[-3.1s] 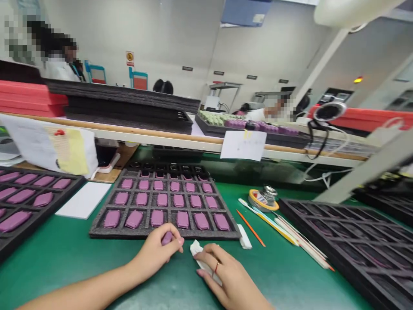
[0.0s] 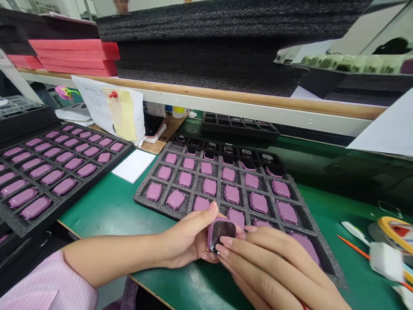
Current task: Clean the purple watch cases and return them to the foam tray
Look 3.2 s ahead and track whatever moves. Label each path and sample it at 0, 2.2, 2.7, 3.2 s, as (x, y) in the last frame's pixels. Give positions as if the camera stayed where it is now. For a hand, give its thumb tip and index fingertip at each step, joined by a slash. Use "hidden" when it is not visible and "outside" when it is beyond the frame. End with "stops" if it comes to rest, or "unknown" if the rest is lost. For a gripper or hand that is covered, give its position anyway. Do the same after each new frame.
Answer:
purple watch case: (221, 235) (172, 146) stops
stack of purple watch cases: hidden (189, 149) (205, 153) (225, 158)
left hand: (222, 199)/(233, 234) (243, 236)/(233, 256) unknown
right hand: (230, 265)/(217, 244) (184, 151)/(185, 147) (202, 154)/(202, 150) (219, 159)/(219, 155)

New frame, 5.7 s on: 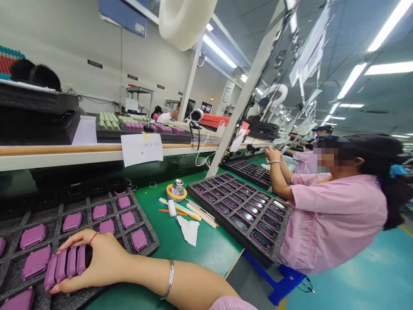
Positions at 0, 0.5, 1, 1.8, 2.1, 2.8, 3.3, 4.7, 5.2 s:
stack of purple watch cases: (66, 266) (65, 268) (44, 300) outside outside outside outside outside outside
right hand: (42, 306)/(53, 257) (46, 301)/(53, 256) outside/(21, 282) outside/(25, 278) outside/(26, 269) outside/(14, 281) outside/(35, 267) outside/(28, 266) outside/(28, 270)

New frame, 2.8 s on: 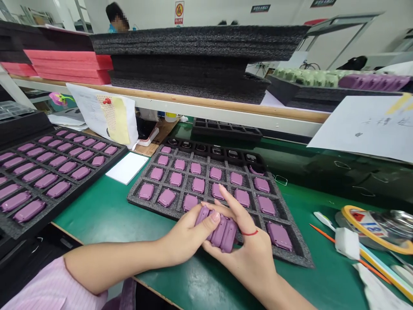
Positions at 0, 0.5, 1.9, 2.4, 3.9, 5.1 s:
stack of purple watch cases: (217, 229) (221, 228) (228, 231) (228, 232) (224, 229) (214, 230)
left hand: (222, 209)/(227, 214) (226, 229)/(226, 215) (218, 246)/(224, 228) (218, 246)/(224, 227) (213, 202)/(224, 216) (240, 271)/(233, 220)
right hand: (204, 229)/(221, 184) (208, 229)/(227, 185) (207, 234)/(234, 182) (208, 233)/(233, 185) (202, 239)/(228, 184) (203, 259)/(220, 198)

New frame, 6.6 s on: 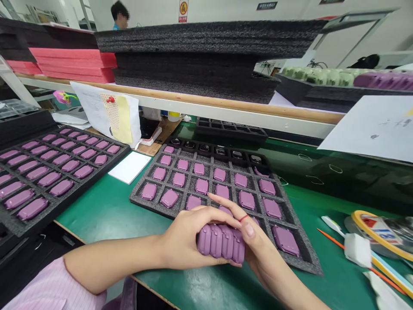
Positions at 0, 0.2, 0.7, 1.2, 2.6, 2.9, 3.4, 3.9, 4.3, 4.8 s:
stack of purple watch cases: (221, 243) (220, 242) (228, 233) (226, 233) (223, 234) (221, 232) (223, 237) (214, 218) (213, 215) (210, 215)
orange plastic pick: (359, 260) (359, 260) (359, 260) (359, 260) (359, 260) (359, 260) (359, 260) (359, 260) (351, 239) (365, 234)
left hand: (244, 272)/(239, 229) (243, 267)/(242, 232) (246, 287)/(226, 192) (247, 276)/(244, 226) (246, 258)/(242, 220) (245, 269)/(232, 214) (248, 274)/(233, 218) (241, 240)/(215, 190) (233, 229)/(221, 201) (233, 235)/(214, 191)
right hand: (237, 222)/(210, 196) (225, 244)/(209, 194) (209, 240)/(241, 179) (206, 242)/(234, 184) (208, 240)/(232, 191) (209, 253)/(214, 193) (235, 208)/(207, 211) (327, 212)/(325, 221) (318, 223)/(326, 218) (340, 223)/(335, 226)

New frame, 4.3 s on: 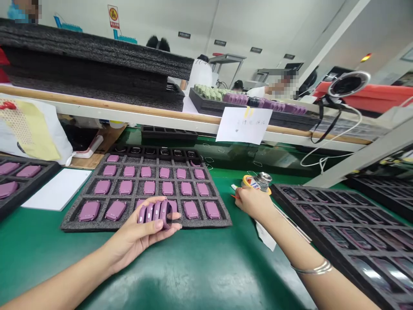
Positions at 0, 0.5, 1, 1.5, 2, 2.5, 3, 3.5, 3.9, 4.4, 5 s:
stack of purple watch cases: (155, 214) (155, 216) (161, 217) stops
orange plastic pick: (237, 198) (239, 193) (277, 172) (185, 210) (187, 213) (192, 218) (194, 227) (196, 230) (200, 228) (203, 227) (232, 213)
left hand: (168, 220)/(162, 200) (172, 226)/(158, 192) (176, 234)/(164, 206) (178, 235)/(165, 209) (178, 233)/(165, 208) (178, 233)/(165, 209) (179, 233)/(166, 210) (179, 233)/(166, 209) (179, 233)/(166, 210) (180, 234)/(166, 210) (176, 234)/(165, 209)
right hand: (230, 193)/(234, 188) (238, 189)/(237, 192) (257, 169)/(254, 177) (178, 217)/(175, 224) (179, 218)/(175, 223) (178, 220)/(176, 226) (174, 223)/(172, 229) (174, 225)/(172, 232) (175, 223)/(174, 230) (174, 222)/(174, 229) (231, 214)/(246, 229)

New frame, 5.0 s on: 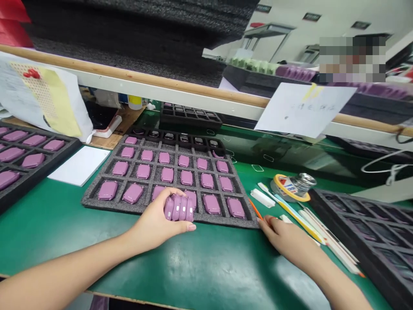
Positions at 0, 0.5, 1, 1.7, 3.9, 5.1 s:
white cleaning cloth: (287, 221) (287, 221) (287, 221) (287, 221) (301, 204) (208, 232)
white sponge block: (263, 198) (250, 189) (199, 217) (213, 203) (278, 224) (278, 224)
left hand: (196, 227)/(183, 198) (197, 230)/(183, 200) (200, 229)/(185, 200) (199, 231)/(186, 200) (197, 234)/(185, 202) (202, 242)/(186, 202)
right hand: (256, 213)/(273, 233) (241, 188)/(245, 182) (197, 215)/(192, 214) (208, 201)/(207, 196) (281, 201)/(285, 193) (201, 228)/(196, 207)

